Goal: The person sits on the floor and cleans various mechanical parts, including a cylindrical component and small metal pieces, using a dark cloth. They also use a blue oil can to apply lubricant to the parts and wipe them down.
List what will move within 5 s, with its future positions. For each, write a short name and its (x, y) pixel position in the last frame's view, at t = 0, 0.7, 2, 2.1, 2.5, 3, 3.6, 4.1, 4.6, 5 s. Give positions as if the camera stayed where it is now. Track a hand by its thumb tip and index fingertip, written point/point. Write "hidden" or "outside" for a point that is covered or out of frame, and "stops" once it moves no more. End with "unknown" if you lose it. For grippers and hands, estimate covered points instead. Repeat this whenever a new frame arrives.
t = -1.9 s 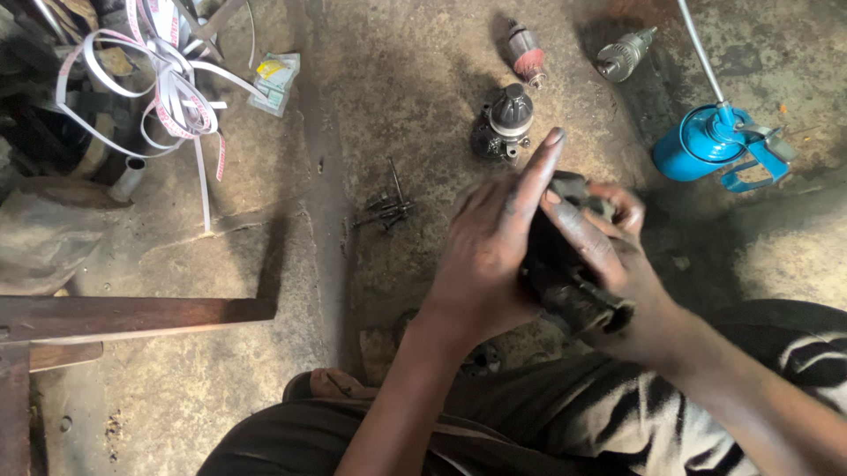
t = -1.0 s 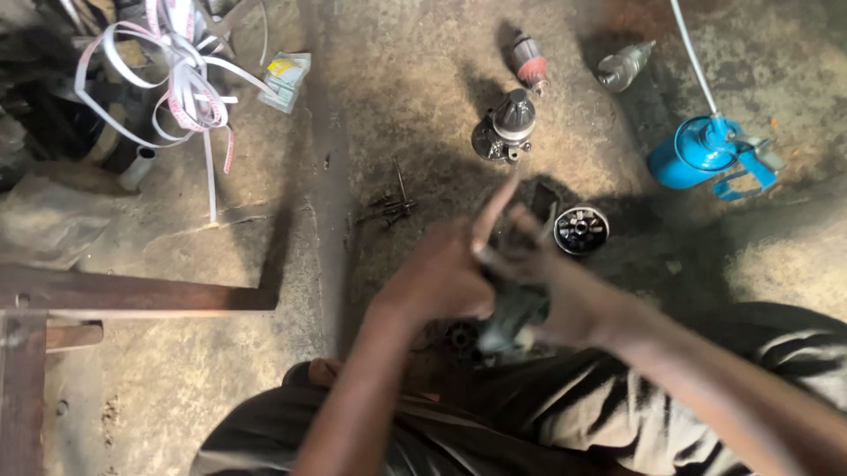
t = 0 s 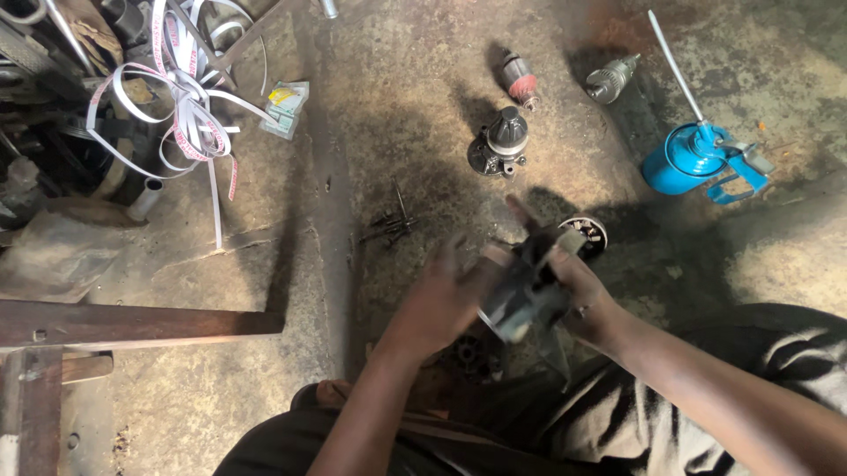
dark cloth: (545, 291) (584, 276) (582, 274) (587, 249) (543, 260) (559, 260) (696, 124) (721, 119) (667, 163) (545, 295)
hollow metal cylinder: (511, 304) (529, 258) (461, 228) (470, 238) (518, 301) (492, 270) (452, 241) (445, 130) (449, 115) (449, 115)
left hand: (500, 253)/(461, 225) (520, 305)/(475, 191) (478, 240)/(434, 188) (501, 251)/(457, 195) (552, 302)/(506, 199) (481, 268)/(498, 188) (456, 216)/(418, 226) (456, 146)/(433, 106) (468, 145)/(451, 124) (505, 284)/(492, 284)
right hand: (550, 256)/(522, 219) (609, 223)/(564, 177) (620, 210)/(576, 183) (621, 209)/(589, 170) (568, 297)/(536, 247) (571, 299)/(556, 272) (816, 118)/(788, 71) (836, 93)/(793, 53) (759, 108)/(689, 97) (596, 210)/(539, 234)

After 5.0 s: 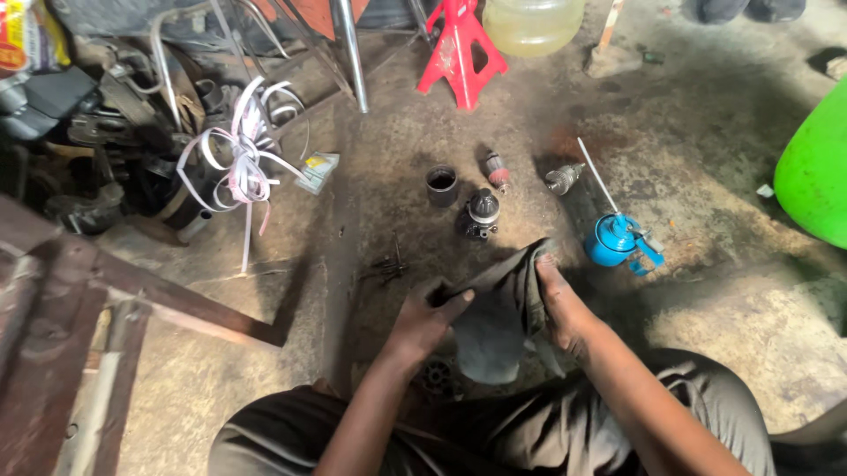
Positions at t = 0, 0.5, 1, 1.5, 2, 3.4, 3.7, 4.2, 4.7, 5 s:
dark cloth: (500, 311) (519, 310) (493, 295) (317, 278) (380, 281) (504, 263) (519, 282) (530, 266) (528, 271) (510, 275)
long thin metal bolt: (397, 258) (397, 258) (397, 258) (397, 258) (397, 258) (397, 258) (397, 258) (392, 242) (387, 226) (466, 232)
left hand: (469, 294)/(461, 297) (490, 319)/(476, 295) (508, 323)/(513, 300) (270, 218)/(268, 217) (363, 235)/(382, 231) (531, 297)/(519, 254) (459, 250)/(456, 231) (397, 254)/(393, 253) (388, 219)/(385, 223) (465, 252)/(451, 243)
right hand: (540, 252)/(502, 270) (538, 304)/(535, 313) (550, 301)/(541, 306) (462, 246)/(453, 246) (412, 254)/(413, 263) (530, 272)/(519, 263) (520, 261)/(511, 252) (512, 240)/(506, 233) (508, 240)/(502, 233) (496, 253)/(491, 247)

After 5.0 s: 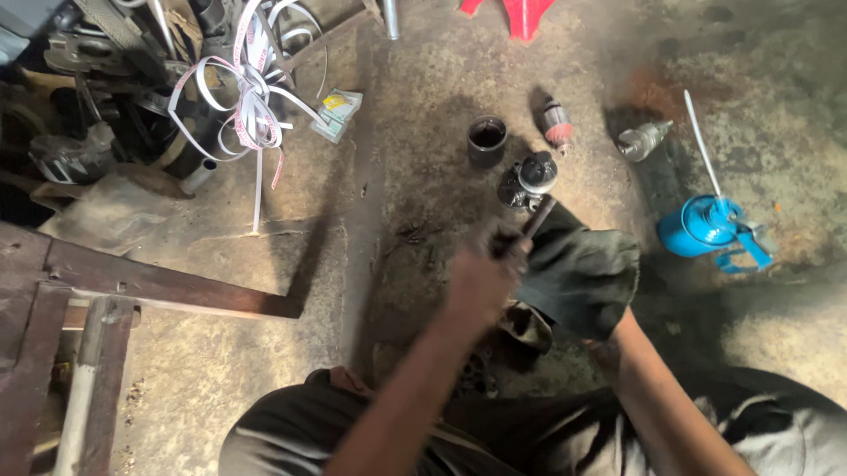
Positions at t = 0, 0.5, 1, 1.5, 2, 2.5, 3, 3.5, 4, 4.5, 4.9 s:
dark cloth: (578, 275) (618, 253) (607, 262) (607, 254) (656, 261) (615, 262) (608, 254) (661, 251) outside outside outside
long thin metal bolt: (532, 222) (566, 222) (600, 222) (606, 221) (604, 212) (602, 205) (604, 219) hidden hidden hidden hidden
left hand: (526, 244)/(508, 229) (588, 265)/(581, 273) (580, 234)/(578, 245) (558, 259)/(555, 254) (606, 274)/(605, 291) (577, 255)/(566, 241) (570, 287)/(563, 269) (554, 246)/(543, 238) (671, 235)/(673, 234) (729, 256)/(723, 269) (797, 266)/(747, 260)
right hand: (564, 247)/(556, 236) (623, 242)/(620, 237) (598, 242)/(587, 237) (590, 243)/(594, 223) (670, 229)/(649, 220) (595, 233)/(590, 230) (591, 248)/(596, 230) (652, 235)/(657, 223) outside outside outside

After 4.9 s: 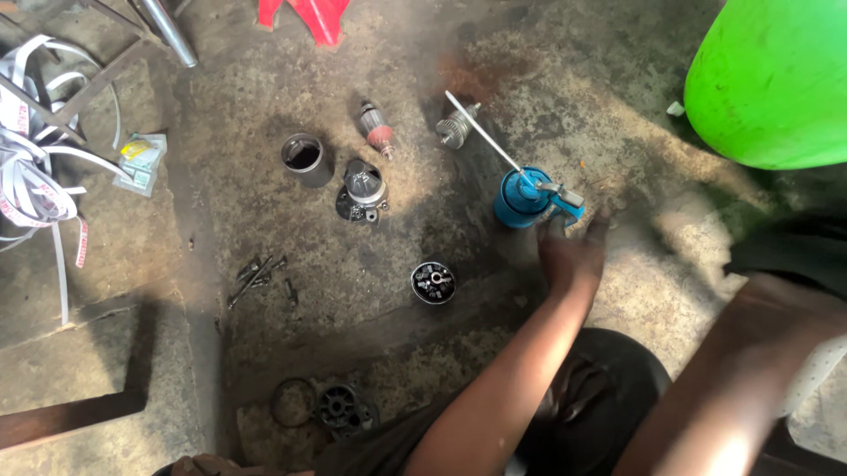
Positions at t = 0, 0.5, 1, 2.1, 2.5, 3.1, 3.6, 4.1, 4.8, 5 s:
dark cloth: (797, 251) (678, 190) (532, 214) (397, 240) (402, 239) (427, 217) (441, 205) (413, 222) (442, 216) (442, 207)
blue oil can: (524, 197) (531, 192) (388, 217) (214, 314) (215, 311) (275, 263) (299, 231) (262, 246) stops
long thin metal bolt: hidden hidden (566, 148) (384, 208) (390, 206) (430, 170) (423, 185) (396, 202) (407, 194) (403, 220)
left hand: (603, 212)/(571, 214) (580, 176)/(584, 192) (331, 171)/(351, 209) (177, 293)/(191, 323) (176, 294)/(185, 338) (225, 249)/(241, 254) (260, 235)/(285, 246) (378, 251)/(365, 246) (371, 255)/(361, 255) (381, 261)/(370, 257)
right hand: (844, 211)/(786, 196) (715, 151)/(661, 134) (548, 162)/(530, 165) (375, 205)/(350, 205) (391, 198)/(369, 199) (427, 189)/(416, 181) (447, 175)/(433, 173) (386, 205)/(378, 181) (393, 197)/(395, 160) (423, 160)/(413, 157)

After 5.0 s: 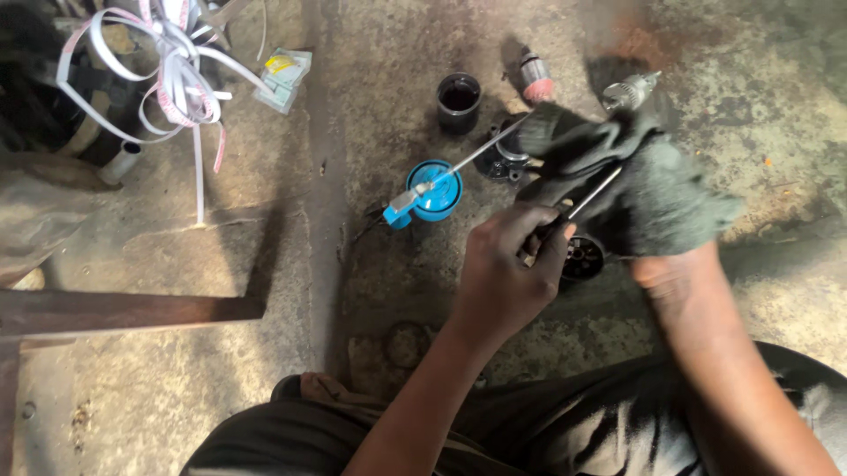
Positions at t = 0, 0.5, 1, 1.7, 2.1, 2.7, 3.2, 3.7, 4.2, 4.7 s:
dark cloth: (633, 188) (624, 182) (590, 220) (617, 184) (670, 164) (573, 238) (603, 223) (589, 225) (590, 240) (588, 239)
long thin metal bolt: (593, 193) (599, 181) (589, 185) (576, 190) (575, 155) (586, 170) (632, 155) (597, 126) (546, 172) (556, 142)
left hand: (570, 233)/(554, 225) (553, 223)/(548, 214) (550, 218)/(537, 217) (546, 223)/(536, 212) (525, 203)/(515, 193) (533, 231)/(536, 208) (543, 209)/(551, 190) (501, 196)/(495, 159) (529, 203)/(530, 188) (517, 193)/(521, 179)
right hand: (630, 130)/(611, 125) (613, 162)/(598, 159) (566, 186)/(560, 182) (628, 160)/(617, 155) (727, 122)/(683, 107) (554, 231)/(544, 223) (596, 180)/(584, 182) (579, 173)/(551, 177) (532, 234)/(536, 210) (565, 192)/(529, 218)

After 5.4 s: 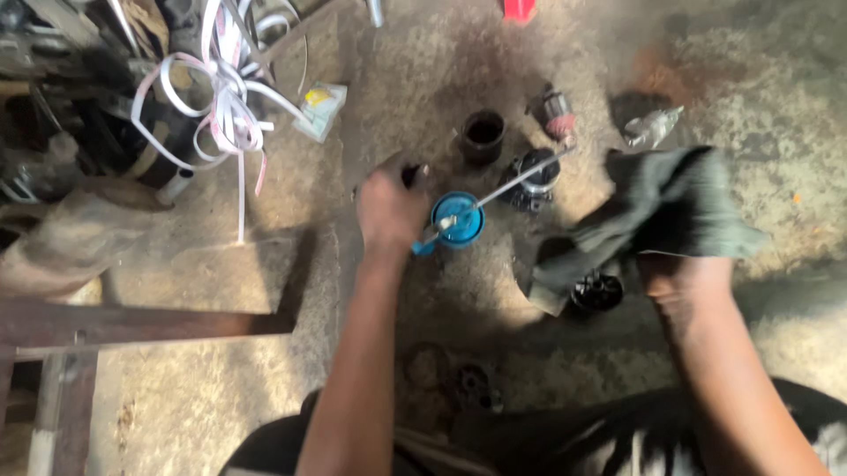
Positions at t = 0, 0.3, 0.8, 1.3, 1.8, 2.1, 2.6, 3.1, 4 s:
dark cloth: (655, 214) (733, 197) (727, 191) (729, 201) (725, 203) (705, 208) (703, 206) (709, 206) (677, 218)
blue oil can: (454, 219) (454, 219) (454, 219) (442, 229) (445, 239) (437, 248) (354, 199) (358, 193) (358, 193)
long thin metal bolt: (490, 135) (468, 123) (461, 134) (461, 134) (461, 134) (461, 134) (461, 134) (461, 134) hidden
left hand: (427, 173)/(416, 168) (459, 124)/(444, 120) (420, 125)/(404, 112) (431, 229)/(412, 239) (407, 236)/(394, 246) (383, 209)/(392, 217) (309, 205)/(317, 207) (350, 212)/(355, 188) (472, 190)/(463, 172)
right hand: (712, 164)/(660, 163) (811, 142)/(745, 143) (813, 137)/(742, 136) (803, 150)/(754, 155) (804, 165)/(746, 146) (802, 170)/(745, 164) (799, 167)/(742, 152) (811, 176)/(752, 150) (754, 188)/(709, 192)

